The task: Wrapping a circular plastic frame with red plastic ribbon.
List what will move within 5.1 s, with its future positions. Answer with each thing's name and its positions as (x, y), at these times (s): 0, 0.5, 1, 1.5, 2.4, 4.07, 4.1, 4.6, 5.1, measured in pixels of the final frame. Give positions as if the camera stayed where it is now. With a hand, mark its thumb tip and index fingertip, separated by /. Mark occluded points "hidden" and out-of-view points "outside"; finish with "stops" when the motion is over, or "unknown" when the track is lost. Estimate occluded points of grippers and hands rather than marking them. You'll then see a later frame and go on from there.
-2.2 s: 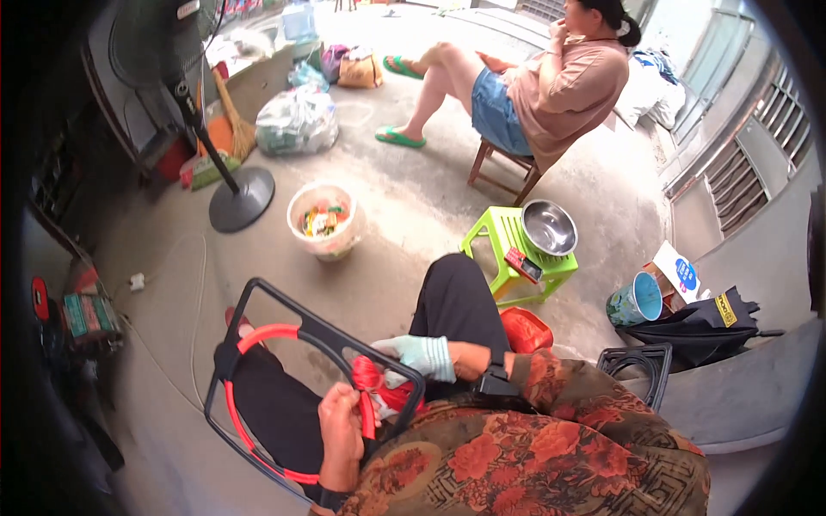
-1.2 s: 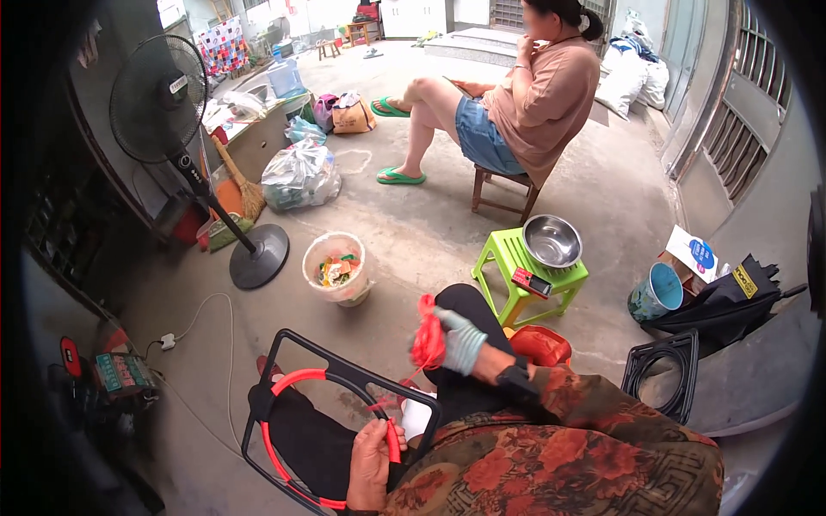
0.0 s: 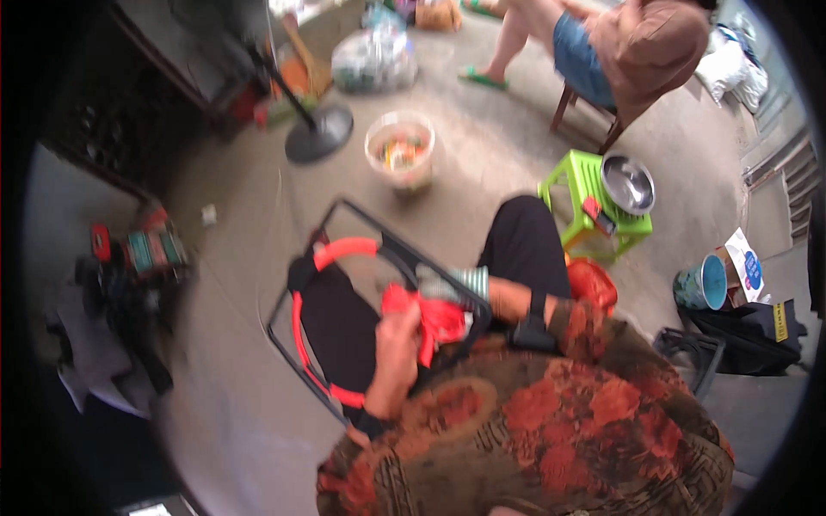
bundle of red plastic ribbon: (426, 313) (474, 238) (554, 250) (427, 311) (560, 253) (471, 239) (489, 233) (545, 254) (426, 302)
right hand: (423, 294)/(420, 298) (493, 209)/(482, 212) (549, 217)/(531, 235) (416, 294)/(411, 288) (561, 216)/(544, 234) (485, 213)/(473, 217) (500, 205)/(488, 209) (549, 218)/(528, 234) (420, 299)/(414, 288)

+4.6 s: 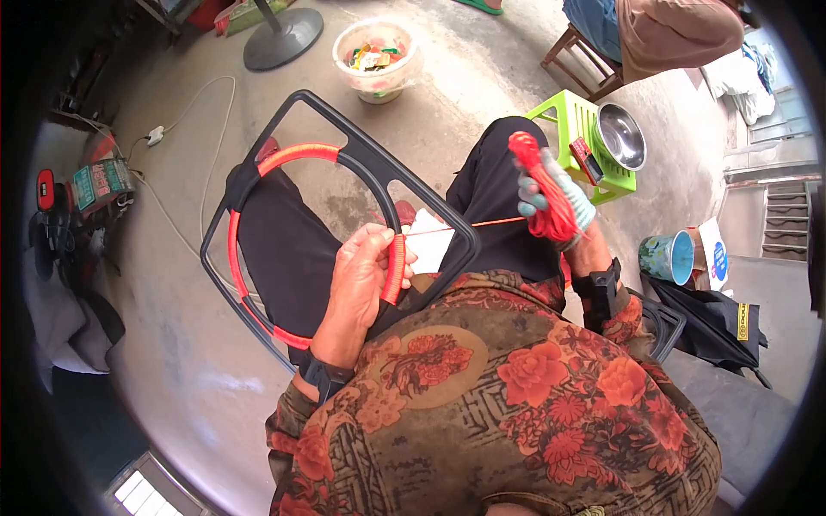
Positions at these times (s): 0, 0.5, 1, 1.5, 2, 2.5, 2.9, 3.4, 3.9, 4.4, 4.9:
bundle of red plastic ribbon: (543, 190) (397, 227) (387, 177) (501, 221) (538, 155) (425, 238) (400, 236) (375, 195) (540, 202) (488, 199) (387, 232)
left hand: (386, 229)/(393, 238) (381, 236)/(391, 237) (359, 225)/(398, 234) (381, 228)/(393, 239) (378, 234)/(388, 242) (383, 238)/(383, 235) (385, 236)/(389, 231) (353, 221)/(391, 233) (378, 221)/(395, 235) (381, 233)/(389, 239) (371, 232)/(386, 228)
right hand: (554, 150)/(527, 163) (389, 223)/(381, 208) (420, 143)/(405, 151) (524, 184)/(496, 192) (568, 132)/(550, 127) (438, 244)/(409, 221) (388, 226)/(373, 212) (407, 158)/(390, 166) (546, 163)/(511, 183) (489, 170)/(471, 177) (386, 216)/(375, 214)

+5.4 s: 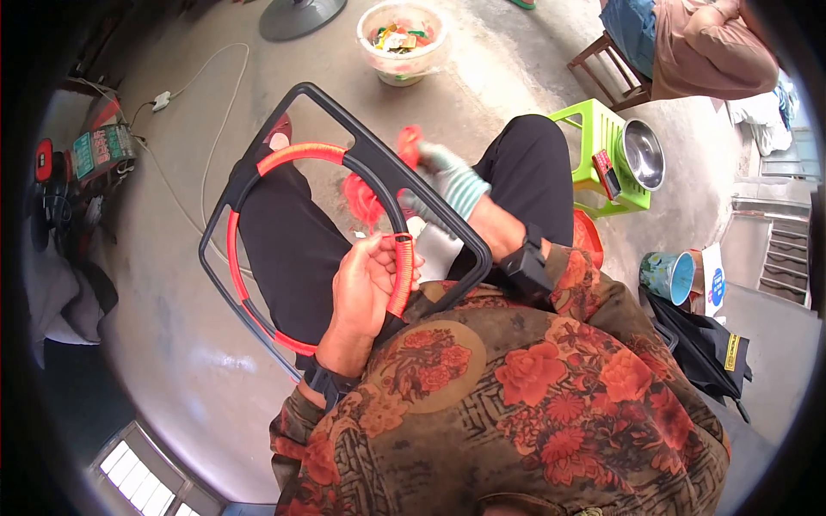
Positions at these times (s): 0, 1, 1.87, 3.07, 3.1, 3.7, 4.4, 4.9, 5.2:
black plastic frame with red-wrapped ring: (330, 232) (326, 259) (339, 245) (323, 247) stops
bundle of red plastic ribbon: (381, 181) (537, 136) (389, 237) (573, 154) (566, 155) (388, 256) (514, 147) (498, 185) (405, 245)
left hand: (375, 238)/(405, 239) (388, 251)/(396, 258) (376, 231)/(391, 233) (370, 235)/(387, 241) (371, 235)/(385, 241) (374, 241)/(385, 233) (349, 233)/(387, 244) (374, 242)/(380, 246) (379, 248)/(384, 242)
right hand: (426, 128)/(404, 136) (560, 102)/(537, 113) (387, 221)/(391, 215) (570, 120)/(549, 130) (564, 122)/(544, 133) (383, 234)/(385, 231) (525, 111)/(501, 118) (496, 153)/(487, 158) (405, 239)/(390, 227)

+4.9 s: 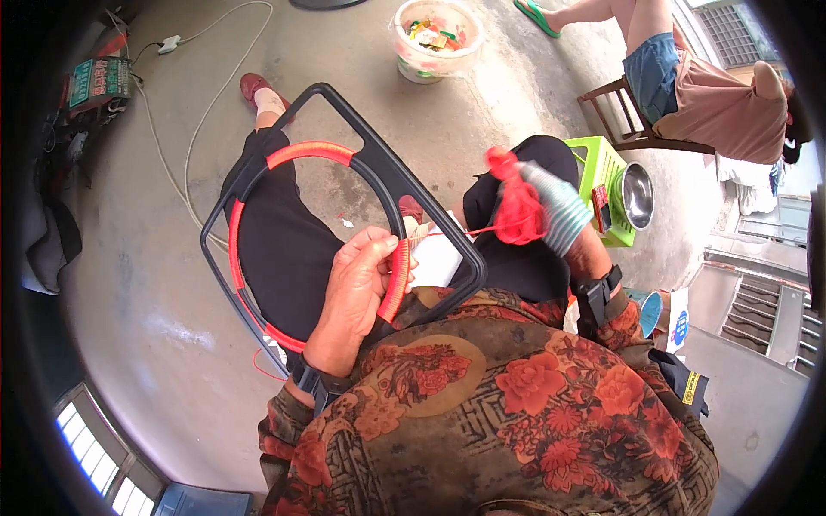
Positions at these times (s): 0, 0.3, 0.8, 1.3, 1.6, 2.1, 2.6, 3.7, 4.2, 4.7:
bundle of red plastic ribbon: (515, 200) (419, 244) (406, 244) (558, 183) (534, 236) (494, 241) (535, 212) (606, 171) (457, 133) (391, 240)
left hand: (388, 235)/(393, 241) (394, 243)/(400, 238) (365, 222)/(397, 220) (373, 229)/(405, 239) (391, 234)/(416, 233) (392, 238)/(407, 246) (397, 243)/(408, 252) (406, 254)/(409, 256) (407, 254)/(410, 254) (411, 262)/(411, 256)
right hand: (521, 170)/(508, 171) (423, 238)/(403, 222) (434, 213)/(411, 222) (555, 146)/(545, 156) (528, 199)/(506, 211) (515, 186)/(473, 213) (536, 180)/(515, 185) (628, 143)/(608, 138) (459, 116)/(460, 103) (388, 221)/(363, 209)

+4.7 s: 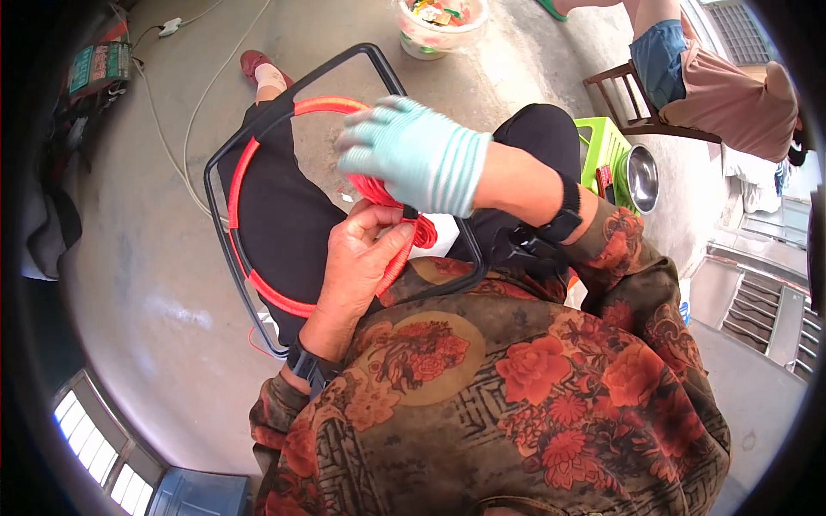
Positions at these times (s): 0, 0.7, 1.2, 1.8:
bundle of red plastic ribbon: (387, 204) (528, 171) (592, 127) (386, 201)
left hand: (408, 228)/(408, 223) (401, 216)/(411, 219) (393, 204)/(403, 213) (402, 219)/(401, 216)
right hand: (385, 184)/(359, 170) (552, 144)/(507, 149) (617, 118)/(575, 109) (381, 190)/(361, 183)

